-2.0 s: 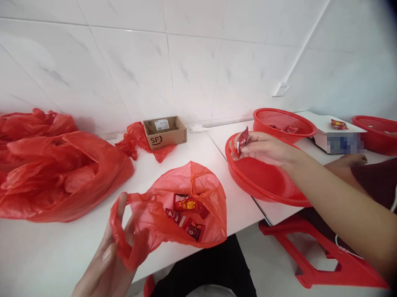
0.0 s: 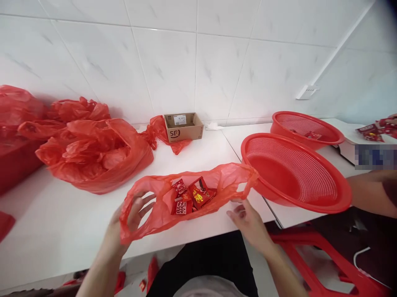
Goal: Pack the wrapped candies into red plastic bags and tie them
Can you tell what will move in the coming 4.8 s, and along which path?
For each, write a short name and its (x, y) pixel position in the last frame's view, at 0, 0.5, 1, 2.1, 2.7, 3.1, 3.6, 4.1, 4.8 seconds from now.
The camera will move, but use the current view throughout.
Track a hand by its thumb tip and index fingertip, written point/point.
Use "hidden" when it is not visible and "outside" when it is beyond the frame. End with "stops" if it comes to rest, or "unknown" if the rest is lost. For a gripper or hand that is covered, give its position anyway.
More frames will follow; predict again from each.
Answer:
red plastic bag: (189, 198) (190, 193) (191, 189) (208, 215) (199, 226) (193, 216) (204, 212) (200, 218) (192, 204)

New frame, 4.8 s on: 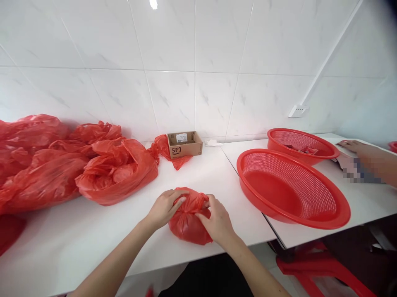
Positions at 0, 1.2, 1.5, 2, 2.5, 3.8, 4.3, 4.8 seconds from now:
red plastic bag: (190, 218) (193, 225) (192, 225) (186, 222) (204, 235) hidden hidden hidden
left hand: (183, 196)/(187, 194) (192, 200)/(189, 211) (188, 198)/(188, 208) (148, 199)/(143, 212) (148, 208)/(143, 230) unknown
right hand: (199, 213)/(203, 202) (202, 200)/(202, 204) (204, 201)/(205, 209) (224, 221)/(216, 220) (240, 214)/(236, 225) (205, 211)/(205, 214) (202, 217)/(203, 220) (201, 217)/(202, 222)

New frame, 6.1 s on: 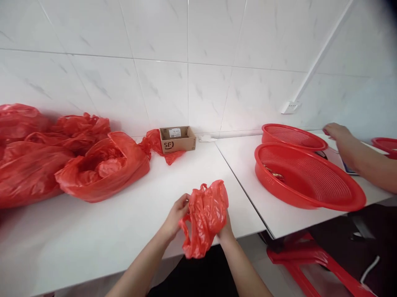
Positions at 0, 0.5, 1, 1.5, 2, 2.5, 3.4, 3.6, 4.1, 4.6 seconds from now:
red plastic bag: (205, 216) (200, 212) (180, 205) (193, 220) (189, 229) (188, 230) (200, 234) (201, 244) (199, 257) (193, 237)
red plastic colander basket: (307, 177) (307, 177) (307, 177) (307, 177) (307, 177) (307, 177) (299, 179) (300, 178) (246, 179) (242, 177)
left hand: (195, 199)/(196, 203) (188, 222)/(184, 207) (133, 197)/(133, 184) (169, 219)/(169, 200) (162, 201)/(164, 209) unknown
right hand: (206, 204)/(208, 209) (213, 204)/(217, 204) (214, 201)/(214, 196) (217, 208)/(210, 204) (220, 208)/(215, 202) (228, 242)/(206, 225) (273, 186)/(280, 173) (282, 188)/(286, 182) (225, 198)/(224, 185) (229, 190)/(222, 172)

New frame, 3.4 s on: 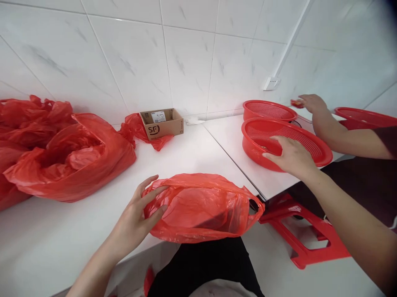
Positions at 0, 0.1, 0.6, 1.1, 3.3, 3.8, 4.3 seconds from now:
red plastic bag: (202, 208) (204, 217) (203, 229) (194, 213) hidden hidden (180, 220)
red plastic colander basket: (285, 144) (285, 145) (240, 151) (234, 151) stops
dark red wrapped candy: hidden hidden (213, 159) (213, 159) (213, 159) (213, 155) (183, 191)
left hand: (164, 205)/(169, 188) (166, 203)/(172, 188) (168, 200)/(170, 188) (162, 191)/(159, 182) unknown
right hand: (264, 154)/(269, 142) (270, 157)/(272, 151) (221, 171)/(218, 160) (223, 165)/(214, 150) (215, 161)/(218, 158) (213, 157)/(214, 155) (190, 200)/(192, 202)

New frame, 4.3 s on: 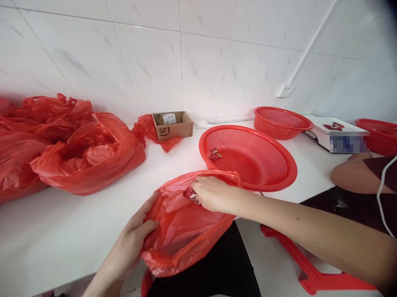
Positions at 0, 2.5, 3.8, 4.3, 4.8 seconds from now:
red plastic bag: (186, 224) (192, 224) hidden hidden (178, 229)
dark red wrapped candy: (192, 196) (188, 202) (188, 202) hidden hidden
red, black and white wrapped candy: hidden (206, 161) (166, 216) stops
red and gold wrapped candy: hidden hidden (215, 153) (185, 194) (185, 205)
left hand: (161, 219)/(162, 194) (157, 226)/(150, 201) unknown
right hand: (197, 205)/(199, 207) (210, 159)/(205, 160) (216, 161)/(214, 157) (182, 200)/(180, 192) (191, 205)/(181, 196)

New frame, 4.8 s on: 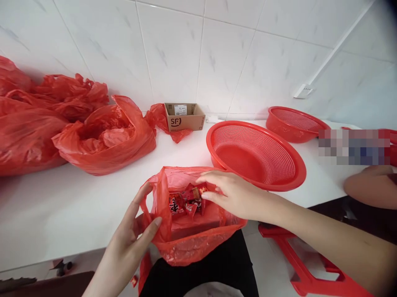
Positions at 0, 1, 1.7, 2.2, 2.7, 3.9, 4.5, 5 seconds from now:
red plastic bag: (189, 216) (198, 215) (201, 167) (221, 181) (193, 203) (210, 199) (198, 205) (185, 199)
red plastic colander basket: (255, 157) (263, 147) (276, 150) stops
left hand: (160, 213)/(144, 184) (155, 204)/(135, 179) (66, 71)/(104, 74) (202, 101)/(202, 88) (218, 118)/(209, 146) (193, 160)/(207, 157) (184, 168)/(207, 153) unknown
right hand: (204, 194)/(194, 185) (259, 166)/(253, 162) (290, 89)/(286, 105) (260, 68)/(281, 80) (219, 130)/(214, 124) (214, 148)/(198, 143) (240, 158)/(234, 171) (243, 165)/(238, 172)

